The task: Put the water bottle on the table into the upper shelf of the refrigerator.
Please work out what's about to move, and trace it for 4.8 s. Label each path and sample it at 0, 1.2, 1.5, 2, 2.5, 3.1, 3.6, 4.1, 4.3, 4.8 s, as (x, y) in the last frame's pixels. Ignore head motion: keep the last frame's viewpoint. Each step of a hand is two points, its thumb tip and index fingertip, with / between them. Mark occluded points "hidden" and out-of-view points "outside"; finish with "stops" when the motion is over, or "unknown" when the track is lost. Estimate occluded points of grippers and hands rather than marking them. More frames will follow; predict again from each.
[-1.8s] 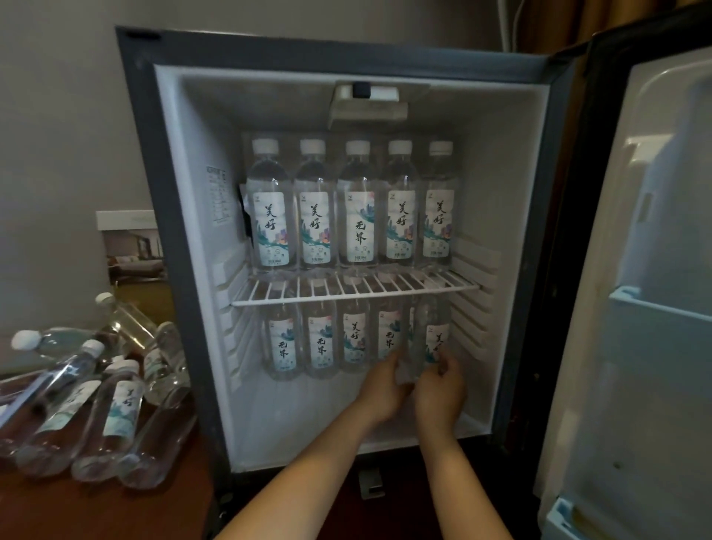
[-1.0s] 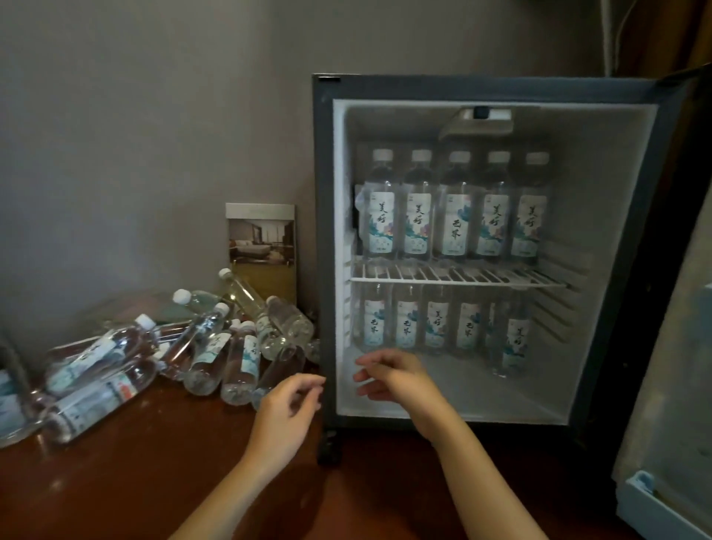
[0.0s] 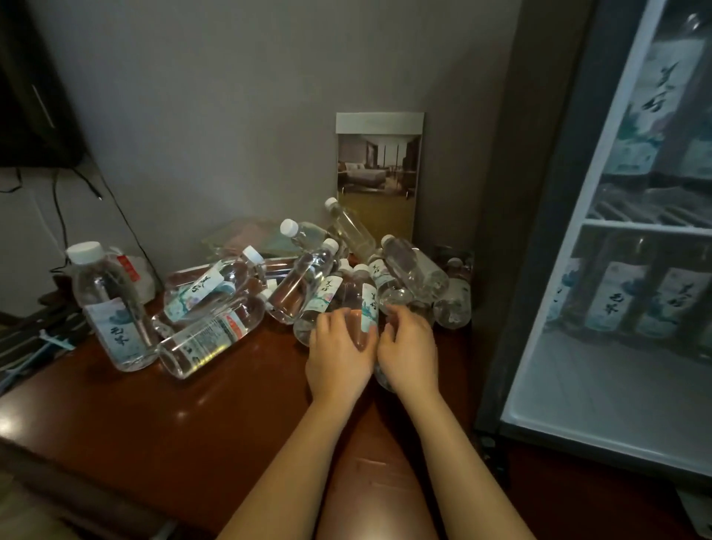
clear water bottle with 美好 label: (358, 308) (364, 282) (383, 329) (626, 386) outside outside outside stops
left hand: (371, 320)/(346, 306) (381, 343)/(348, 265) (406, 408)/(371, 294) (656, 479)/(609, 326) outside outside outside (711, 373)/outside (579, 370)/(617, 378) (355, 337)/(356, 327)
right hand: (389, 322)/(386, 303) (369, 313)/(379, 282) (374, 381)/(390, 325) (618, 461)/(624, 371) outside outside outside outside (631, 356)/(605, 334) (413, 327)/(415, 316)

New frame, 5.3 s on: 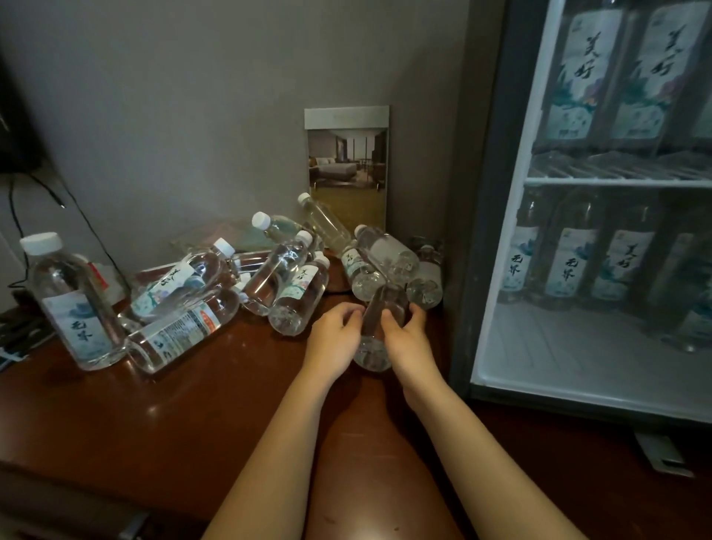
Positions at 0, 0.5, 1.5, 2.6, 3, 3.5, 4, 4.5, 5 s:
clear water bottle with 无界 label: (379, 328) (391, 319) (357, 298) (373, 335) (558, 334) (643, 293) (638, 279) (643, 276) (633, 272)
left hand: (356, 310)/(366, 309) (340, 322)/(357, 304) (352, 288)/(355, 285) (372, 371)/(361, 303) (578, 396)/(549, 303) (661, 330)/(663, 265) (643, 302)/(638, 258) (638, 306)/(625, 275) (603, 343)/(616, 275)
right hand: (385, 308)/(410, 296) (370, 336)/(415, 299) (365, 315)/(371, 293) (373, 388)/(386, 313) (556, 399)/(564, 317) (647, 337)/(647, 277) (643, 310)/(660, 253) (648, 306)/(668, 268) (668, 309)/(667, 291)

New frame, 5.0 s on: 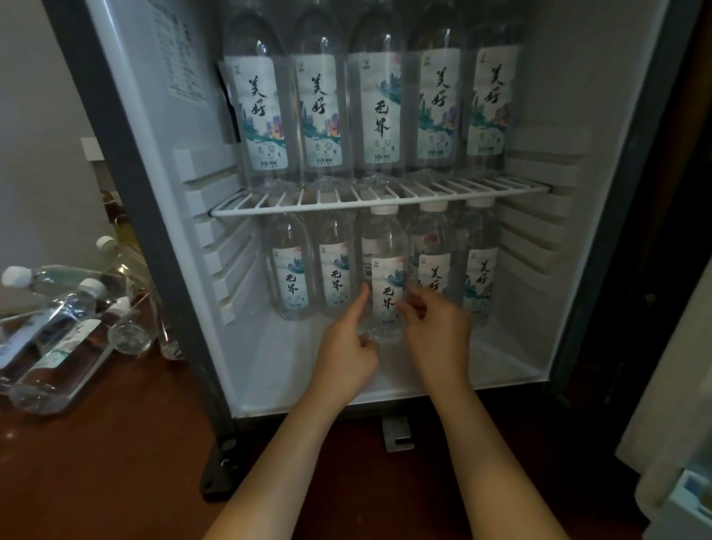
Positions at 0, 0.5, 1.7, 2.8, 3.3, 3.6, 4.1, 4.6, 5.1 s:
clear water bottle with 美好 label: (65, 360) (65, 360) (74, 344) (107, 387) (120, 392) (117, 380) (122, 355) (109, 380) (197, 381)
left hand: (364, 342)/(365, 280) (365, 337)/(367, 278) (54, 365)/(20, 355) (87, 385)/(65, 375) (67, 367)/(92, 388) (70, 365)/(85, 374) (80, 380)/(71, 340) (83, 432)/(71, 367) (142, 473)/(138, 357)
right hand: (400, 303)/(401, 287) (407, 307)/(397, 280) (76, 391)/(51, 393) (86, 376)/(94, 366) (82, 397)/(98, 364) (75, 424)/(102, 356) (83, 408)/(118, 328) (56, 450)/(54, 382) (136, 483)/(156, 391)

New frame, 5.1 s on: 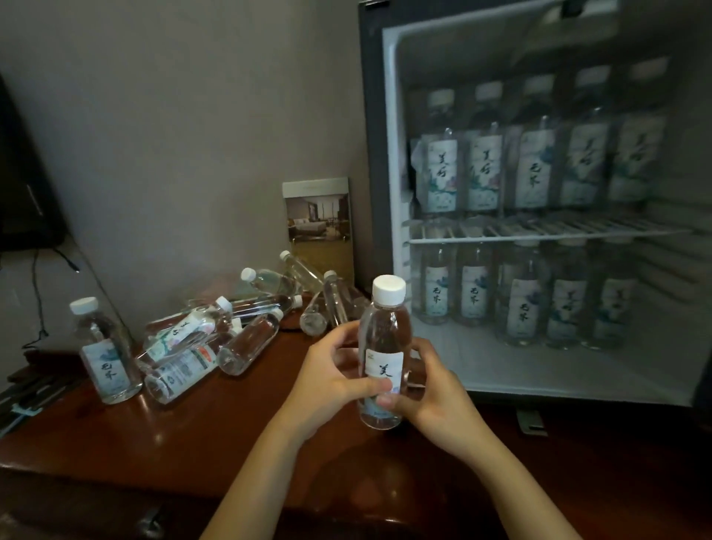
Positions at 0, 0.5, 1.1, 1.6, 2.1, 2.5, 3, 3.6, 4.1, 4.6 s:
clear water bottle with 美好 label: (384, 353) (473, 313) (475, 296) stops
clear water bottle with 无界 label: (249, 342) (249, 342) (249, 342) (249, 342) (249, 342) (249, 342) (249, 342) (252, 338) (279, 344) (280, 356)
left hand: (393, 387)/(377, 326) (495, 342)/(471, 287) (477, 320)/(469, 291) (473, 323)/(470, 299) (466, 330)/(465, 296) (441, 348)/(458, 330) (252, 367)/(264, 362) (252, 347)/(230, 342) (263, 342)/(264, 342) (257, 344)/(262, 340)
right hand: (374, 399)/(389, 346) (471, 348)/(480, 301) (487, 322)/(496, 292) (500, 336)/(497, 307) (500, 332)/(497, 308) (488, 326)/(481, 314) (324, 340)/(308, 337) (281, 349)/(275, 342) (279, 353)/(283, 340) (301, 361)/(284, 347)

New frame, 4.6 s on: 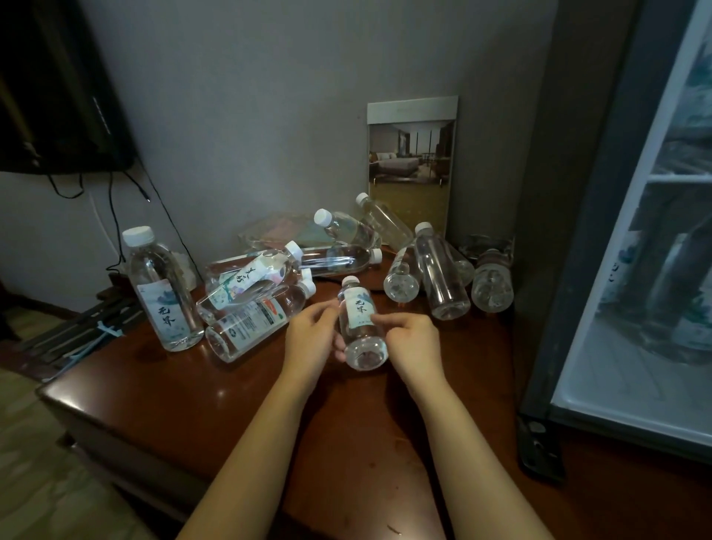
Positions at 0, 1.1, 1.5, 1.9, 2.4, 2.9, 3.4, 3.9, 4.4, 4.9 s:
clear water bottle with 无界 label: (360, 324) (367, 302) (370, 319) (453, 337) (702, 335) (679, 301) (648, 283) (625, 268) (624, 265) (618, 278)
left hand: (334, 307)/(339, 302) (370, 354)/(360, 297) (384, 370)/(376, 312) (475, 405)/(463, 330) outside/(692, 300) (703, 352)/(664, 266) (667, 327)/(643, 269) (639, 309)/(612, 245) (642, 305)/(612, 243) (688, 360)/(683, 308)
right hand: (391, 337)/(369, 316) (373, 327)/(378, 293) (379, 359)/(381, 312) (469, 386)/(471, 325) outside (704, 332)/outside (679, 348)/(693, 297) (674, 359)/(646, 304) (673, 348)/(649, 300) outside/(697, 307)

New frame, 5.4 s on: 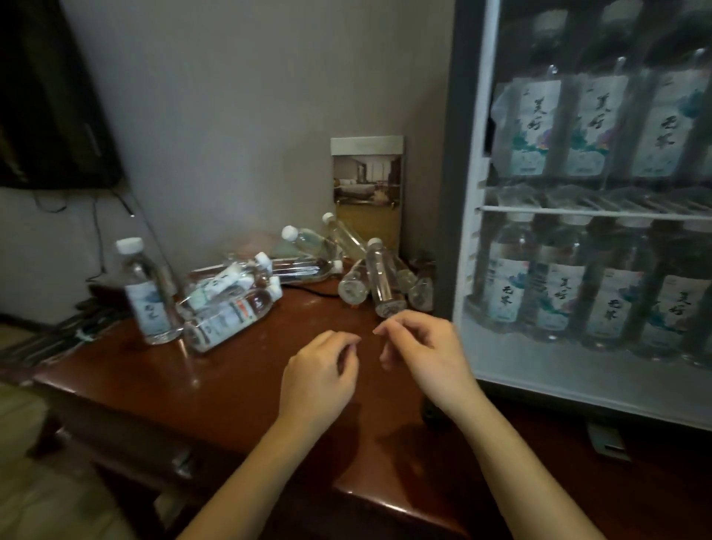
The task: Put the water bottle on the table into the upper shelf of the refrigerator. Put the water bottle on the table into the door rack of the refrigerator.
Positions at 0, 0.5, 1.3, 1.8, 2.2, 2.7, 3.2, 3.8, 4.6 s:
clear water bottle with orange-marked label: (230, 317) (237, 315) (229, 322) (256, 334) (245, 311) (236, 305) (233, 310) (233, 310) hidden
clear water bottle with 无界 label: (224, 286) (224, 286) (282, 331) (301, 350) (296, 346) (299, 347) (341, 359) (394, 369) outside
left hand: (352, 350)/(360, 341) (215, 336)/(193, 309) (266, 328)/(253, 322) (245, 358)/(228, 325) (248, 335)/(228, 323) (262, 332)/(235, 317) (229, 345)/(188, 329) (371, 360)/(371, 341) unknown
right hand: (385, 324)/(374, 340) (285, 326)/(277, 336) (306, 332)/(296, 334) (305, 319)/(327, 316) (273, 327)/(316, 302) (274, 322)/(281, 325) (307, 348)/(353, 318) (373, 393)/(389, 343) unknown

